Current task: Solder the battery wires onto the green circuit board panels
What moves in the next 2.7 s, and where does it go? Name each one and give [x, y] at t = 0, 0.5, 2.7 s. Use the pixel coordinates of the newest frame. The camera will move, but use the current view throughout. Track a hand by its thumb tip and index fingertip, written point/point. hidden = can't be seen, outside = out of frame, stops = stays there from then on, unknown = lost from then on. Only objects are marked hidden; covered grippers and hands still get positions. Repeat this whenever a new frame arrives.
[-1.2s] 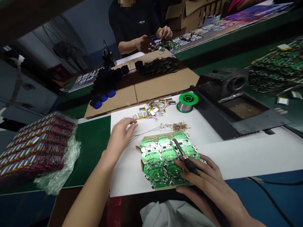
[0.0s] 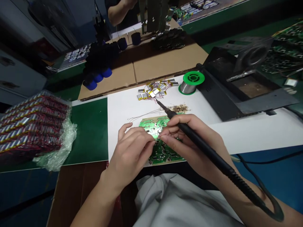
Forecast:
black soldering iron: [201, 144] [193, 153] [209, 191]
small silver battery with yellow tape and wires: [142, 142] [140, 149] [142, 158]
left hand: [150, 140]/[153, 145] [149, 144]/[153, 149] [147, 153]/[152, 158]
right hand: [162, 136]/[167, 126] [164, 141]/[165, 133] [193, 177]/[182, 176]

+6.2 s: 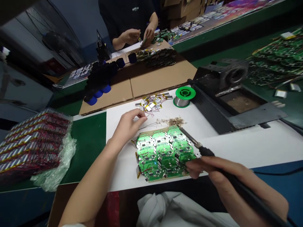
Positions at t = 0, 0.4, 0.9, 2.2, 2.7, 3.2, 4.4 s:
black soldering iron: [215, 173] [200, 149] [226, 149] [219, 168] [214, 173] [215, 174] [214, 170]
small silver battery with yellow tape and wires: [138, 117] [145, 139] [145, 140] [146, 142] hidden hidden hidden
left hand: [144, 118]/[146, 119] [156, 137]/[158, 140] [152, 141]/[154, 146] [153, 139]/[157, 144] [152, 139]/[156, 143] [152, 139]/[156, 143] [151, 138]/[153, 146]

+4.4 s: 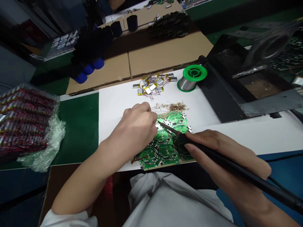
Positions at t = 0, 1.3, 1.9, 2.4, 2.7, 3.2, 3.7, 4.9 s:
black soldering iron: [222, 161] [222, 155] [231, 162] [236, 159] [253, 160] [229, 158] [235, 166] [260, 137]
small silver battery with yellow tape and wires: [140, 91] [140, 91] [145, 90] [125, 88] [136, 124] hidden hidden [131, 144]
left hand: [148, 123]/[150, 131] [141, 102]/[143, 109] [144, 97]/[147, 99] [126, 81]/[125, 84] [148, 121]/[148, 114] [161, 144]/[167, 146] [163, 143]/[168, 153] [144, 140]/[149, 145]
right hand: [189, 145]/[186, 136] [199, 147]/[196, 140] [200, 146]/[200, 141] [202, 143]/[202, 136] [203, 136]/[204, 131] [175, 140]/[188, 137] [176, 151]/[195, 143] [214, 119]/[215, 104]

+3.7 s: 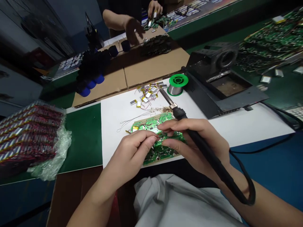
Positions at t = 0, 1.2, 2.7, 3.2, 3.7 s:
black soldering iron: [200, 143] [226, 125] [212, 165] [206, 176] [210, 166]
left hand: [155, 137]/[160, 145] [141, 138]/[145, 141] [149, 138]/[153, 143] stops
right hand: [164, 141]/[171, 129] [194, 115]/[193, 104] [188, 155]/[181, 150] [183, 159]/[177, 157] [188, 156]/[181, 151]

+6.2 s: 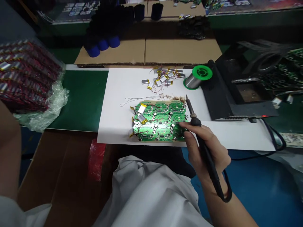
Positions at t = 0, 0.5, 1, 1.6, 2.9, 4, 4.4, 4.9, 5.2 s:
black soldering iron: [203, 146] [203, 146] [214, 134] [216, 134] [217, 134] [221, 136] [221, 124] [218, 123] [217, 133]
small silver battery with yellow tape and wires: [145, 81] [145, 81] [145, 81] [138, 71] [151, 127] [144, 129] hidden hidden hidden
right hand: [183, 134]/[183, 126] [183, 133]/[183, 125] [200, 128]/[200, 117] [200, 127]/[203, 118] [178, 129]/[193, 121] [192, 123]/[201, 114] [197, 106]/[195, 99] [198, 109]/[197, 103] unknown

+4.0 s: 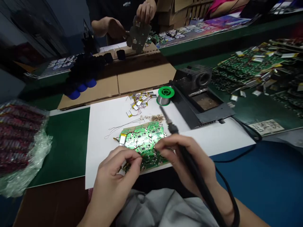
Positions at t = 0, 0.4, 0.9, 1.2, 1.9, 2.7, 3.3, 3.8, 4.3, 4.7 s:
black soldering iron: [187, 159] [195, 137] [192, 137] [193, 148] [198, 190] [199, 198] [200, 191] [200, 193] [197, 193] hidden
left hand: [137, 157]/[141, 162] [136, 150]/[139, 152] [134, 149]/[138, 152] [138, 156]/[141, 161] [140, 159]/[143, 166] [139, 160]/[143, 168] [142, 158]/[145, 165] [141, 160]/[144, 168] stops
right hand: [164, 148]/[165, 140] [171, 125]/[167, 118] [172, 126]/[169, 121] unknown

